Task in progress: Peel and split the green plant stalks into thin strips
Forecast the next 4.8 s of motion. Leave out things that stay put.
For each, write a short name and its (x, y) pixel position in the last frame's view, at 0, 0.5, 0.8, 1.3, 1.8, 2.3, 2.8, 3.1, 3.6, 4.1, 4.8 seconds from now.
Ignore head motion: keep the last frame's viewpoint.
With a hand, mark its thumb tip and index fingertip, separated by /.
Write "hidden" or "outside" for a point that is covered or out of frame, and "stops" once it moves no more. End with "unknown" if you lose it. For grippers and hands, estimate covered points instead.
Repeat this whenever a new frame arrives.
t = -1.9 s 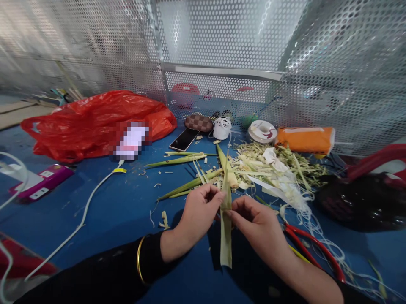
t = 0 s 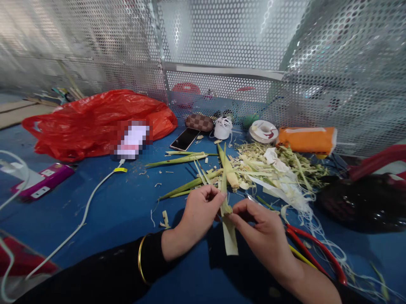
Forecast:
long green plant leaf: (225, 201) (228, 192) (228, 190) (227, 185) (224, 183) (226, 181) (217, 176) (215, 173) (218, 172) (237, 186) (238, 187)
thin green leaf strip: hidden (234, 190) (234, 197) (251, 213) (265, 228) (256, 181) (277, 191) (252, 186) (240, 186) hidden hidden
left hand: (226, 194)/(221, 203) (230, 198)/(226, 204) (230, 201)/(225, 208) (228, 197)/(224, 204) (226, 192)/(220, 201) (231, 198)/(227, 207) (222, 186)/(218, 197) (222, 183)/(218, 190) (224, 184)/(218, 193) (239, 204)/(229, 208) (237, 202)/(228, 206)
right hand: (232, 213)/(233, 221) (230, 207)/(235, 217) (232, 207)/(236, 215) (233, 209)/(233, 216) (232, 211)/(232, 218) (232, 205)/(235, 212) (231, 216)/(234, 223) (243, 197)/(249, 208) (243, 191)/(245, 185) (234, 200)/(236, 208) (233, 202)/(236, 210)

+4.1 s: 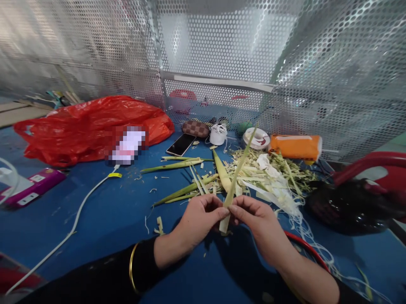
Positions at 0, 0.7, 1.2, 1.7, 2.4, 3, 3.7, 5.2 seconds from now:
right hand: (228, 205)/(230, 213) (227, 207)/(230, 215) (227, 206)/(229, 214) (228, 207)/(229, 215) (226, 208)/(230, 218) (227, 212)/(232, 221) (228, 213)/(235, 223) (228, 206)/(229, 213)

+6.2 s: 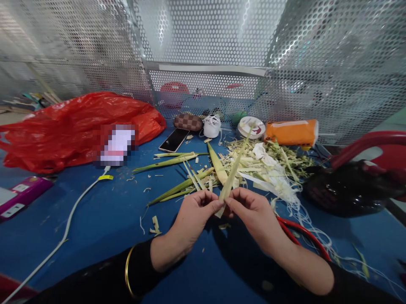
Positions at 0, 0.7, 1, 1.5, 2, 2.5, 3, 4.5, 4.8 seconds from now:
long green plant leaf: (229, 182) (236, 181) (233, 180) (234, 182) (236, 182) (227, 187) (219, 187) (221, 206) (222, 208)
left hand: (226, 202)/(221, 205) (228, 200)/(222, 204) (227, 199)/(221, 203) (227, 203)/(222, 206) (227, 200)/(222, 204) (222, 192)/(222, 194) (221, 197)/(218, 199) (222, 197)/(217, 205) (222, 199)/(217, 210)
right hand: (224, 199)/(227, 205) (223, 198)/(225, 206) (224, 198)/(227, 207) (225, 199)/(227, 209) (226, 197)/(229, 208) (224, 210)/(224, 217) (222, 217)/(228, 225) (217, 211)/(227, 223) (219, 206)/(230, 219)

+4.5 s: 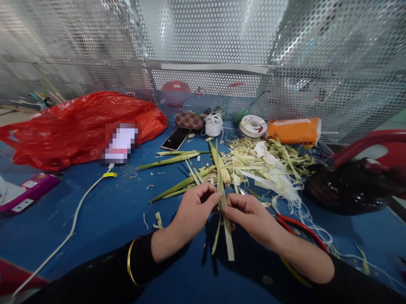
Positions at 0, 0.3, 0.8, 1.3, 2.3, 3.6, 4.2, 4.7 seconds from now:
long green plant leaf: (223, 203) (224, 205) (226, 210) (228, 221) (224, 225) (226, 231) (226, 235) (228, 239)
left hand: (223, 194)/(218, 201) (224, 196)/(219, 206) (230, 198)/(225, 208) (231, 198)/(222, 209) (232, 201)/(228, 213) (230, 200)/(227, 212) (227, 195)/(223, 209) (229, 199)/(225, 213)
right hand: (218, 207)/(229, 219) (221, 202)/(231, 215) (225, 201)/(234, 213) (222, 199)/(232, 213) (227, 196)/(234, 209) (226, 196)/(232, 209) (223, 201)/(231, 216) (225, 195)/(234, 211)

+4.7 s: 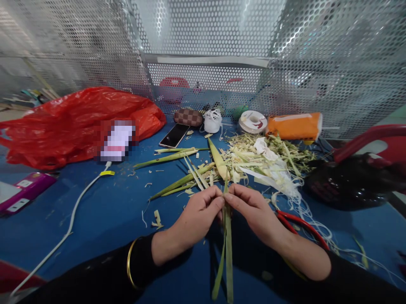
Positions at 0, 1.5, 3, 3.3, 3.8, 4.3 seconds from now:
long green plant leaf: (226, 236) (229, 241) (204, 241) (203, 238) (208, 241) (196, 236)
left hand: (227, 197)/(224, 210) (228, 196)/(223, 210) (218, 185)/(218, 197) (223, 185)/(222, 197) (227, 187)/(228, 202) (214, 180)/(221, 198)
right hand: (224, 193)/(233, 209) (224, 192)/(233, 206) (238, 185)/(247, 198) (231, 182)/(236, 196) (221, 191)/(229, 202) (211, 183)/(221, 194)

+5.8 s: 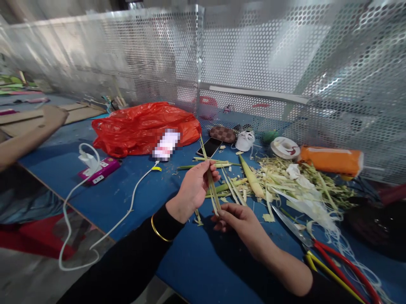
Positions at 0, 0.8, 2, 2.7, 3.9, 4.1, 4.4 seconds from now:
long green plant leaf: (211, 182) (209, 181) (215, 184) (217, 184) (215, 187) stops
left hand: (210, 162)/(214, 162) (206, 160)/(210, 161) (213, 166)/(217, 167) (213, 164)/(218, 164) (214, 169)/(218, 169) (214, 170)/(219, 169) (216, 172)/(220, 172)

